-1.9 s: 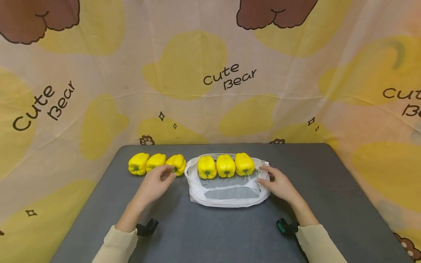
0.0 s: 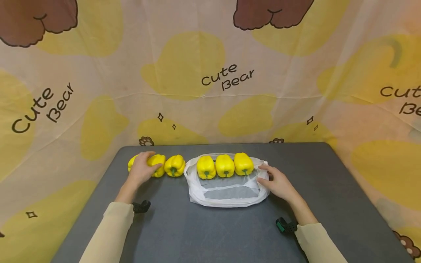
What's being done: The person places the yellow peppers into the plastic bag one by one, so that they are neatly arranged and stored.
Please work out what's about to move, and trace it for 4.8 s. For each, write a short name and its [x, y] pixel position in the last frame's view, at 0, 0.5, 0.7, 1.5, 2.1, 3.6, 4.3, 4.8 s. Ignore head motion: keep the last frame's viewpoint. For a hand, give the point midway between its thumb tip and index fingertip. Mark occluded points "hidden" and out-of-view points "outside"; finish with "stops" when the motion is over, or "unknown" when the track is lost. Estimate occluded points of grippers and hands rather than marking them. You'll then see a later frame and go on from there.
yellow bell pepper: [157, 165] [156, 166] [156, 166] [154, 162] [159, 154] [208, 163] [228, 170] [235, 178]
left hand: [155, 159] [157, 162] [157, 162] [155, 159] [159, 154] [210, 163] [230, 170] [238, 178]

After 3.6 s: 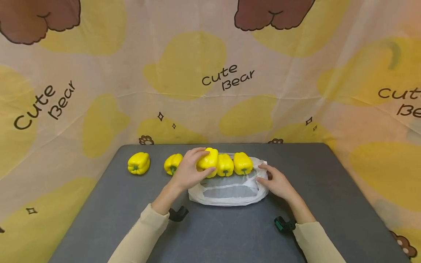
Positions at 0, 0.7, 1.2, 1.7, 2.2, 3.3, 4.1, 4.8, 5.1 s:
yellow bell pepper: [208, 162] [227, 169] [235, 177] [239, 183] [241, 185] [247, 186] stops
left hand: [210, 162] [230, 169] [237, 177] [241, 182] [243, 183] [245, 182] [229, 178] [198, 172] [185, 168]

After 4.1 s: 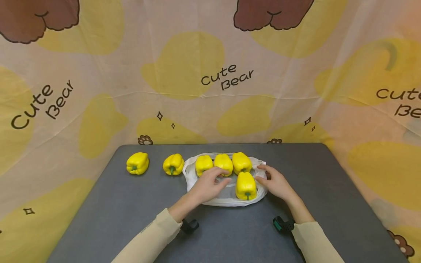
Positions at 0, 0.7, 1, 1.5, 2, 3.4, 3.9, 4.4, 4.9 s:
yellow bell pepper: [137, 163] [137, 163] [137, 163] [137, 163] [137, 163] [139, 164] [139, 164] [141, 164] [148, 161]
left hand: [228, 178] [197, 172] [184, 168] [164, 162] [148, 157] [133, 161] [135, 162] [137, 161] [144, 158]

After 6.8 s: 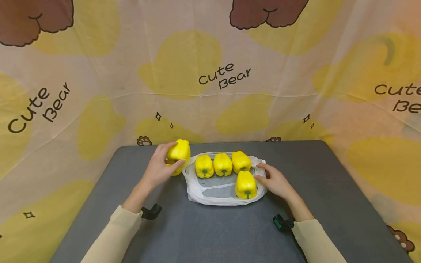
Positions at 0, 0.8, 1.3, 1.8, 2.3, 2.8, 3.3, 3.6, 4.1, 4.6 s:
yellow bell pepper: [179, 153] [196, 162] [208, 173] [215, 182] [219, 188] [222, 188] [225, 187] stops
left hand: [178, 152] [196, 162] [207, 174] [215, 181] [219, 187] [222, 185] [224, 184] [223, 183] [224, 183] [216, 182]

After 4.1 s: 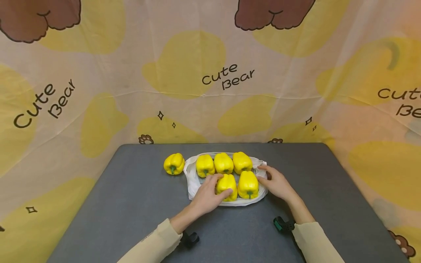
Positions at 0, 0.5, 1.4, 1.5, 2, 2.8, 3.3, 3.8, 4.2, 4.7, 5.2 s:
left hand: [225, 183] [217, 181] [191, 165] [188, 163] [178, 157] [168, 155] [170, 158] [174, 158] [174, 159] [170, 157] [168, 154]

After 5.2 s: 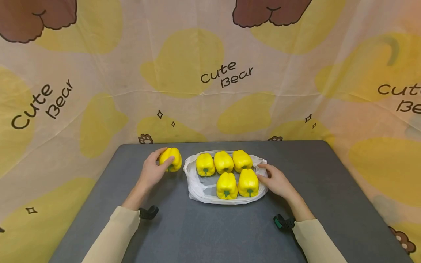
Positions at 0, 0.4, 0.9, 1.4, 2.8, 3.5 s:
yellow bell pepper: [171, 159] [173, 158] [182, 162] [189, 167] [203, 183] [206, 185]
left hand: [168, 153] [170, 152] [180, 156] [187, 162] [202, 177] [205, 178]

